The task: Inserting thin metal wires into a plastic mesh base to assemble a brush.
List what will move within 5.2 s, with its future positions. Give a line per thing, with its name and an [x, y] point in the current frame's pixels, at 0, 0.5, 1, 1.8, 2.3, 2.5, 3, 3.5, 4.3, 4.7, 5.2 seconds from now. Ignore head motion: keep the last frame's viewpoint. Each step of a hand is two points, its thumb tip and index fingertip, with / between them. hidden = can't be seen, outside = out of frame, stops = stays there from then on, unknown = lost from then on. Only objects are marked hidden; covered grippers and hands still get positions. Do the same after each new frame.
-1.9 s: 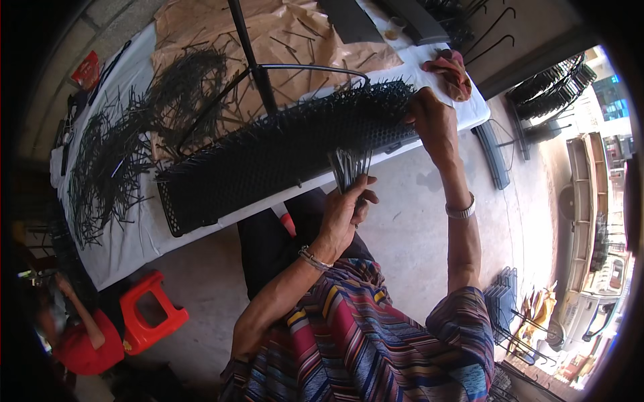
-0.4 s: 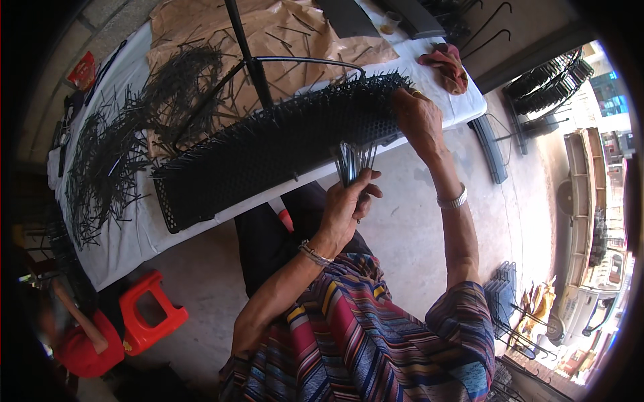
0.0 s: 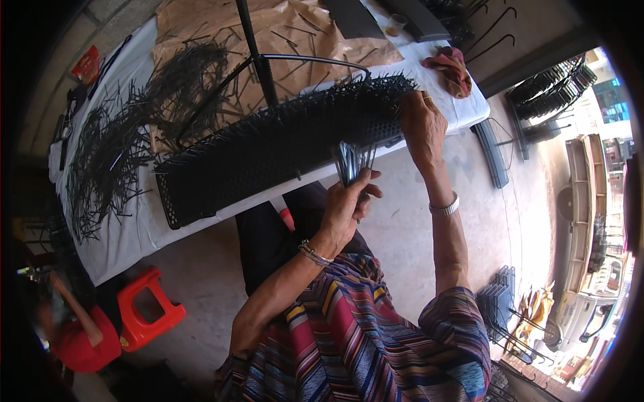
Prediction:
bundle of thin metal wires: [352, 166] [354, 165] [346, 167] [346, 166] [349, 166] [347, 166] [343, 165] [346, 166] [357, 163] [373, 170] [342, 152]
single thin metal wire: hidden hidden hidden hidden hidden hidden [374, 176] [422, 124] hidden hidden hidden
left hand: [367, 171]/[377, 179] [370, 171]/[378, 178] [362, 168]/[371, 178] [361, 169]/[367, 176] [370, 174]/[369, 178] [368, 174]/[369, 177] [358, 168]/[366, 181] [358, 164]/[370, 170] [368, 170]/[377, 186] [384, 179]/[389, 196] [360, 145]/[374, 161]
right hand: [404, 102]/[404, 100] [407, 109]/[408, 101] [398, 150]/[395, 150] [413, 109]/[413, 106] [413, 113]/[412, 110] [403, 131]/[404, 125] [391, 159]/[389, 159] [439, 125]/[440, 124] [415, 124]/[412, 119] [389, 123]/[358, 132] [438, 136]/[389, 123]

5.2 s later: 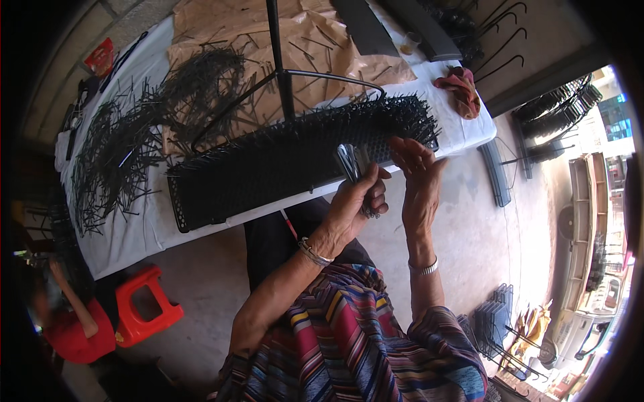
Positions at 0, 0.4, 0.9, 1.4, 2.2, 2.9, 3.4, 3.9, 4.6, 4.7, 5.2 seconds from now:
bundle of thin metal wires: [355, 169] [356, 175] [345, 178] [345, 184] [348, 183] [347, 182] [345, 181] [344, 179] [342, 180] [343, 178] [344, 175]
left hand: [373, 163]/[385, 180] [371, 177]/[385, 178] [361, 185]/[371, 191] [368, 186]/[377, 190] [362, 185]/[373, 192] [361, 186]/[370, 192] [361, 184]/[372, 189] stops
right hand: [448, 159]/[402, 143] [396, 172]/[391, 155] [378, 162]/[374, 158] [382, 166]/[379, 169] [412, 114]/[409, 110] [406, 110]/[403, 106] [400, 117]/[395, 106] [377, 156]/[381, 150] [380, 164]/[372, 159] [383, 163]/[375, 158] [396, 157]/[392, 158]

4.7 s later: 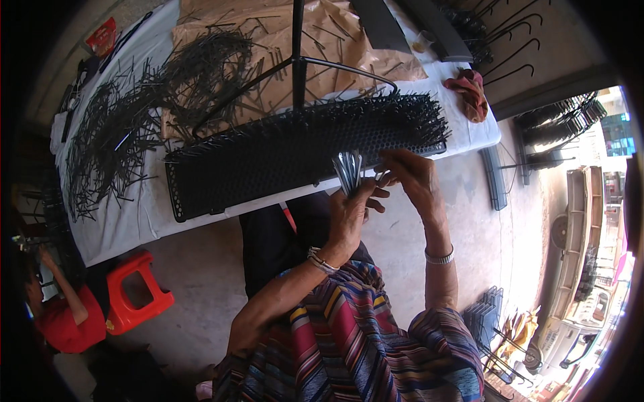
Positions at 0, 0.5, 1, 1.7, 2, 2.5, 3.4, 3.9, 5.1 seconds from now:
right hand: [391, 161]/[383, 155] [405, 156]/[400, 157] [435, 126]/[432, 120] [435, 126]/[430, 118] [429, 121]/[424, 114] [423, 122]/[421, 113] [414, 128]/[412, 109] [413, 123]/[408, 107] [429, 149]/[430, 147]

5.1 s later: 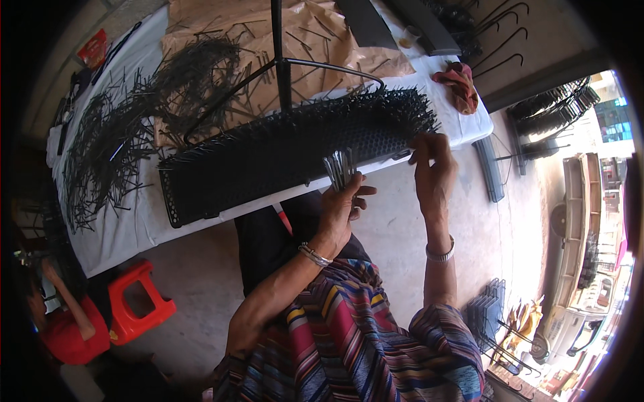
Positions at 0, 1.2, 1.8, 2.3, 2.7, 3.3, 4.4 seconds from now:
bundle of thin metal wires: [341, 171] [355, 174] [353, 174] [356, 175] [355, 174] [354, 175] [346, 175]
left hand: [359, 173]/[364, 181] [373, 182]/[379, 186] [368, 180]/[375, 186] [373, 182]/[379, 186] [371, 180]/[378, 187] [371, 181]/[378, 185] [359, 175]/[369, 182]
right hand: [419, 143]/[420, 140] [403, 153]/[400, 154] [423, 129]/[422, 125] [415, 129]/[412, 125] [419, 129]/[415, 124] [406, 147]/[402, 145] [437, 137]/[435, 134]

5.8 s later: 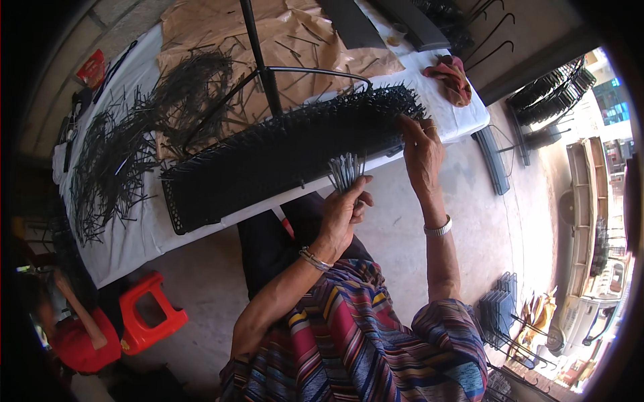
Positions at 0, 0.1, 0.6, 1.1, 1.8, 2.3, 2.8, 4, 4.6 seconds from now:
bundle of thin metal wires: [346, 174] [347, 174] [350, 175] [352, 174] [334, 176] [347, 171] [348, 173] [337, 166] [334, 166]
left hand: [361, 178]/[370, 182] [362, 180]/[371, 183] [367, 181]/[375, 183] [368, 180]/[375, 183] [344, 173]/[354, 182] [359, 175]/[367, 184] [362, 177]/[370, 184] [355, 170]/[362, 180] [351, 168]/[361, 178]
right hand: [406, 129]/[403, 121] [408, 128]/[404, 120] [412, 131]/[411, 116] [407, 126]/[404, 120] [432, 132]/[433, 129] [410, 131]/[409, 126] [377, 159]/[375, 159] [370, 149]/[370, 156] [371, 152]/[366, 155]

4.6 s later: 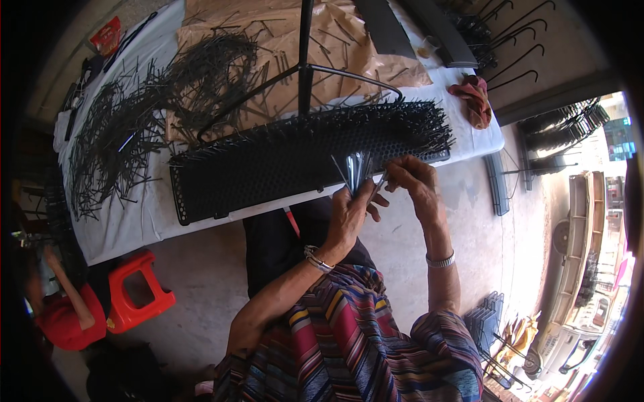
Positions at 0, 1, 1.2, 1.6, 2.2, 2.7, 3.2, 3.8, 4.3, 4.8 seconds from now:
right hand: [394, 167]/[388, 168] [424, 121]/[424, 121] [423, 122]/[422, 120] [422, 118]/[420, 117] [407, 115]/[406, 112] [407, 119]/[406, 112] [407, 120]/[405, 112] [389, 164]/[386, 161] [428, 146]/[425, 144] [433, 132]/[431, 129]

